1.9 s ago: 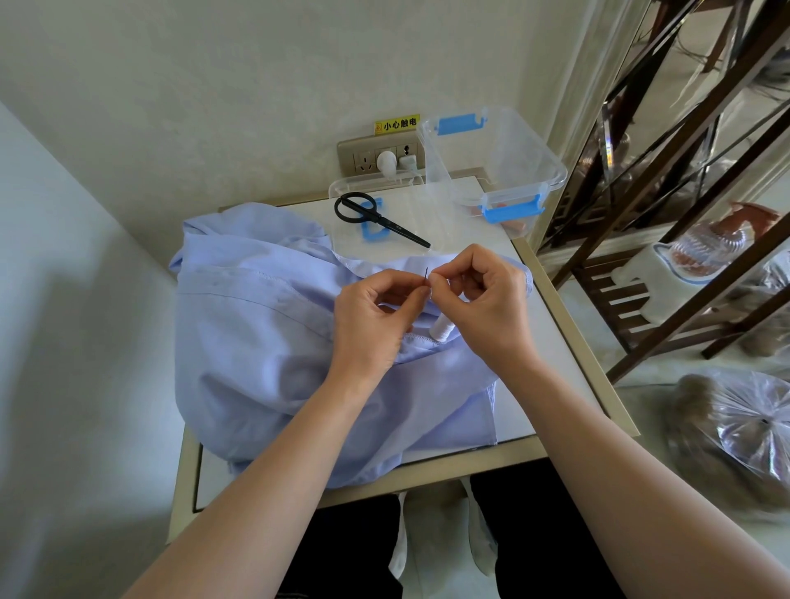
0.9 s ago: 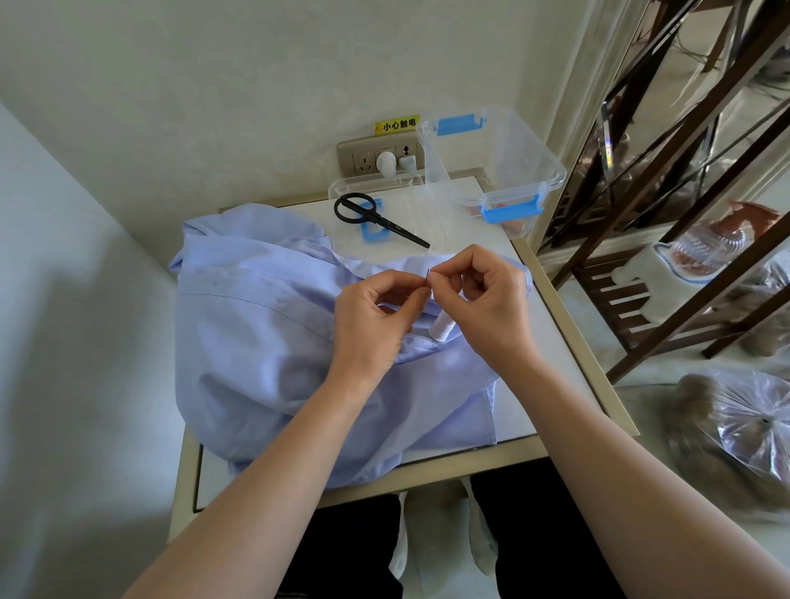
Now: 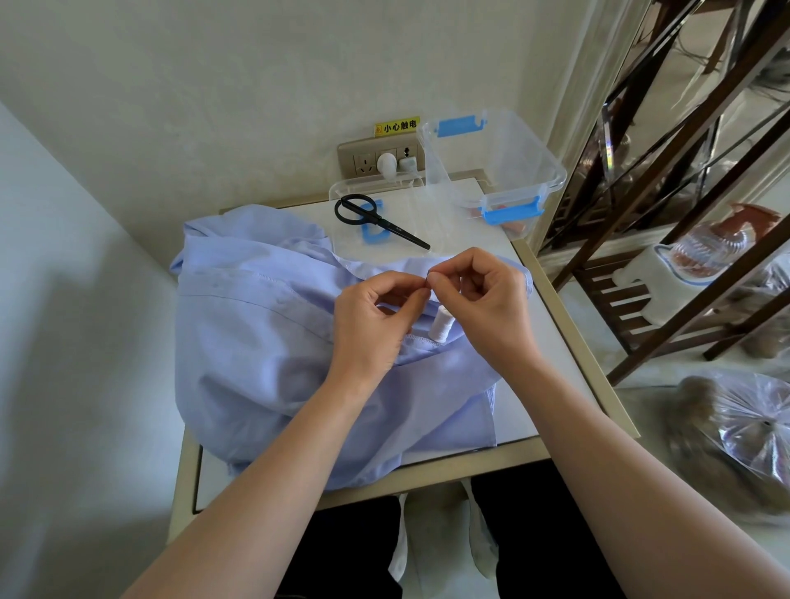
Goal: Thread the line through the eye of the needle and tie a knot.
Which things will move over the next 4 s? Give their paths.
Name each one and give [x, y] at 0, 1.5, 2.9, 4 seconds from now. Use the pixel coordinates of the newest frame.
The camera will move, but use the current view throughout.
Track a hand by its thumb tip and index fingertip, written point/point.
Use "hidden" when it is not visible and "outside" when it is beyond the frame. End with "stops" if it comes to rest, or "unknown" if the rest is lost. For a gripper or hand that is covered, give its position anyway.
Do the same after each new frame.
left hand: [421, 288]/[423, 286] [414, 283]/[416, 285] [387, 266]/[386, 261] [407, 281]/[416, 284]

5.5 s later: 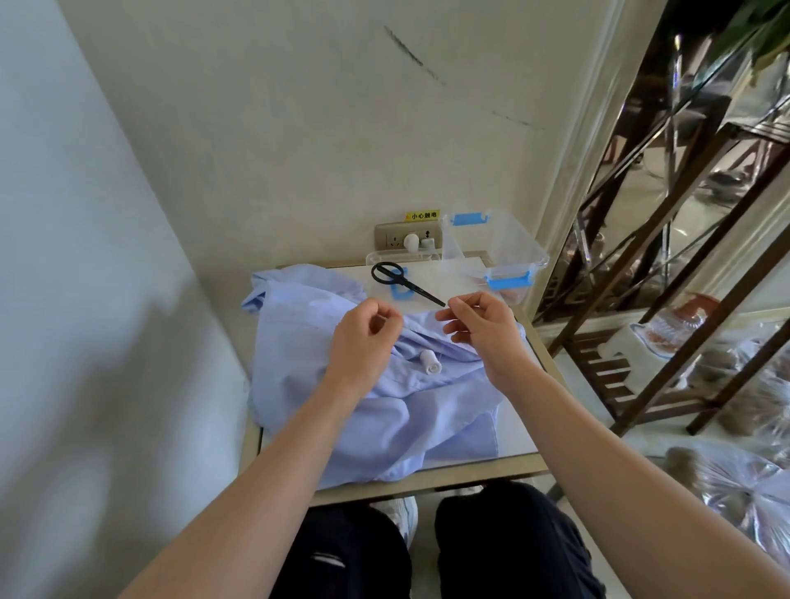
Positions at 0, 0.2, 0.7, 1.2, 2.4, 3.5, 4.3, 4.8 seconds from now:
spool of white thread: [430, 361] [429, 363] [458, 372] [446, 375] [446, 375] [459, 367] stops
left hand: [396, 319]/[398, 326] [403, 328]/[403, 330] [371, 322]/[355, 352] [337, 330]/[328, 349] [439, 300]/[442, 290] [329, 325]/[345, 336] [436, 314]/[453, 338] [412, 329]/[427, 355]
right hand: [453, 303]/[451, 308] [456, 298]/[454, 304] [467, 292]/[464, 298] [477, 289]/[471, 296] [474, 288]/[473, 296] [476, 282]/[471, 290] [470, 284]/[467, 289] [465, 287]/[455, 287]

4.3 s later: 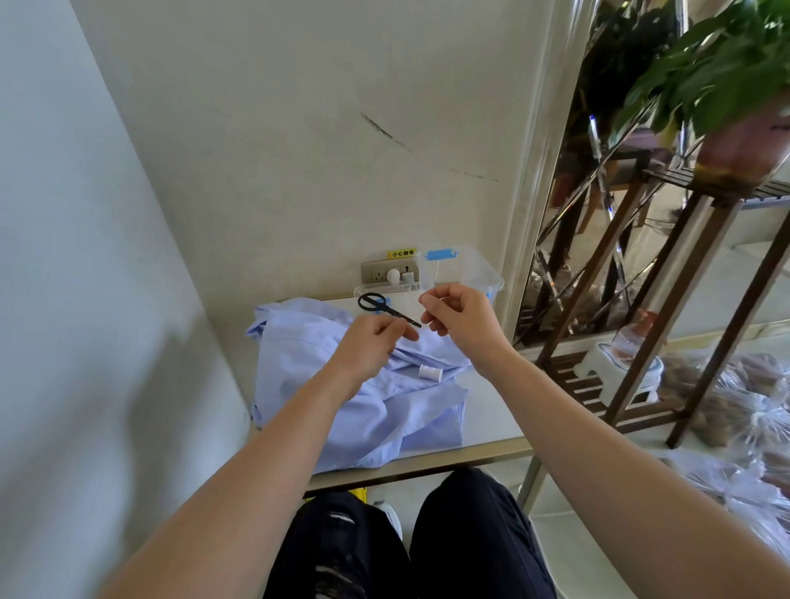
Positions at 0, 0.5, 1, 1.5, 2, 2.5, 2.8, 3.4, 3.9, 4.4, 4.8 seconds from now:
left hand: [400, 322]/[414, 340] [385, 337]/[396, 357] [392, 325]/[386, 340] [405, 293]/[412, 294] [335, 302]/[344, 304] [298, 309]/[308, 304] [309, 306]/[315, 303] [338, 313]/[322, 304] [385, 309]/[394, 293] [401, 325]/[402, 332] [342, 307]/[342, 313]
right hand: [425, 297]/[423, 301] [423, 300]/[415, 301] [428, 292]/[417, 294] [410, 308]/[403, 318] [419, 322]/[412, 330] [424, 324]/[414, 331] [427, 325]/[416, 331] [433, 324]/[423, 331] [425, 327]/[417, 333] [423, 326]/[415, 332] [432, 327]/[423, 334]

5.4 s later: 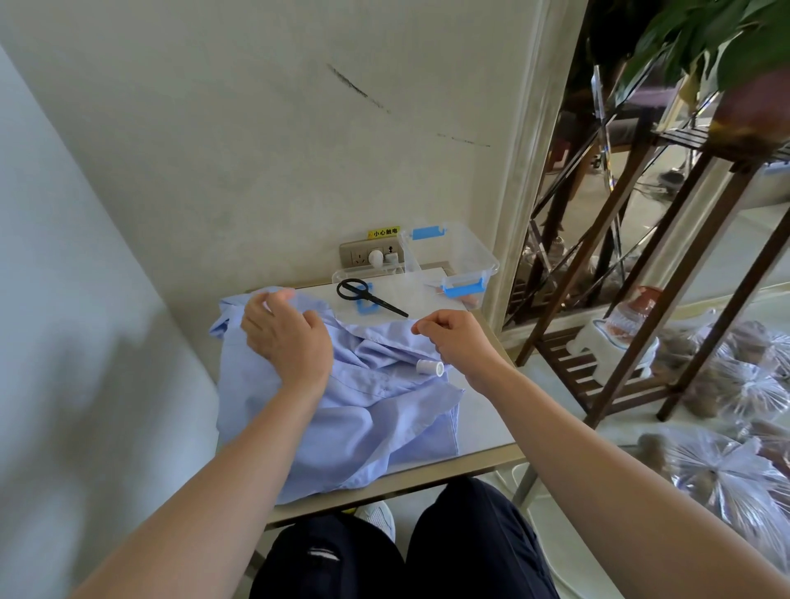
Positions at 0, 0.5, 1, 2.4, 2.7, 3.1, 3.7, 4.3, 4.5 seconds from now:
spool of white thread: [430, 368] [430, 368] [415, 376] [414, 404] stops
left hand: [294, 321]/[285, 298] [406, 327]/[416, 313] [354, 318]/[361, 322] [333, 322]/[339, 329] [312, 322]/[318, 329] [400, 333]/[406, 321] [381, 342]/[386, 349] [382, 342]/[387, 348] [394, 346]/[392, 352]
right hand: [421, 324]/[412, 332] [416, 318]/[409, 328] [418, 325]/[410, 334] [413, 336]/[412, 344] [406, 335]/[402, 344] [406, 336]/[405, 346] [434, 334]/[405, 336] [435, 338]/[406, 336] [437, 340]/[408, 337]

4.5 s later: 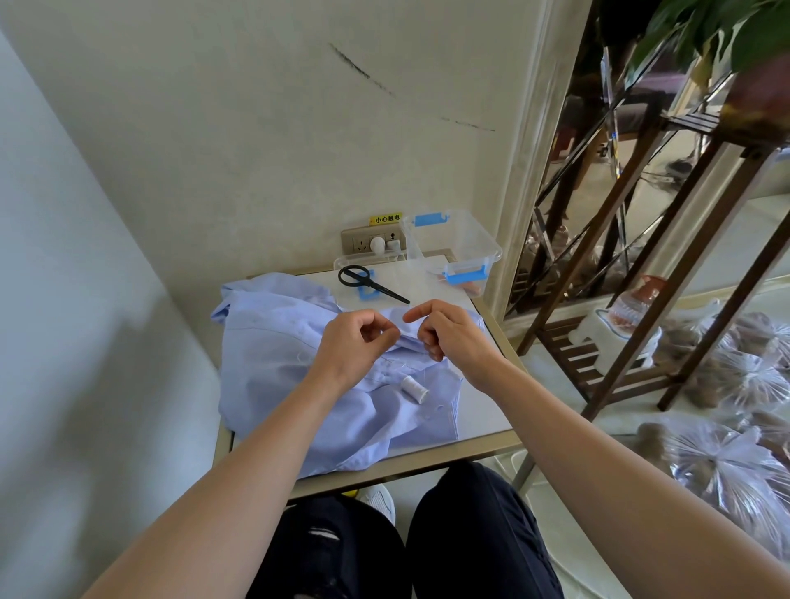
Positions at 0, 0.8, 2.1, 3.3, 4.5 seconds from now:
black scissors: [370, 283] [370, 283] [370, 283] [370, 283] [404, 276]
left hand: [395, 332]/[393, 337] [395, 325]/[398, 336] [391, 333]/[392, 338] [358, 310]/[359, 318] [376, 308]/[376, 311]
right hand: [438, 326]/[409, 323] [405, 326]/[405, 333] [431, 327]/[407, 325] [409, 329]/[415, 328] [413, 223]/[417, 209]

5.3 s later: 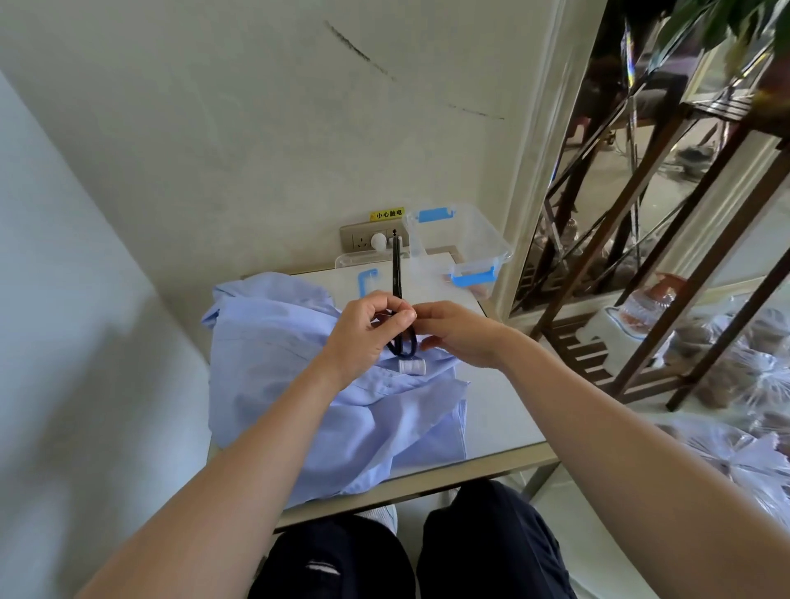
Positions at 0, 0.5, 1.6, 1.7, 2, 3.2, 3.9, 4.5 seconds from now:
black scissors: [399, 299] [436, 281] [435, 347] [434, 362] [436, 389] [412, 391] [409, 306] [382, 285]
left hand: [410, 315]/[409, 321] [391, 306]/[392, 312] [369, 332]/[371, 335] [370, 334]/[370, 337] [362, 335]/[359, 339] [368, 336]/[374, 345] [345, 306]/[354, 315] [357, 303]/[361, 308]
right hand: [406, 328]/[393, 334] [427, 296]/[432, 301] [409, 358]/[414, 369] [402, 354]/[414, 383] [433, 362]/[441, 414] [394, 383]/[422, 420] [410, 331]/[430, 341] [398, 299]/[386, 299]

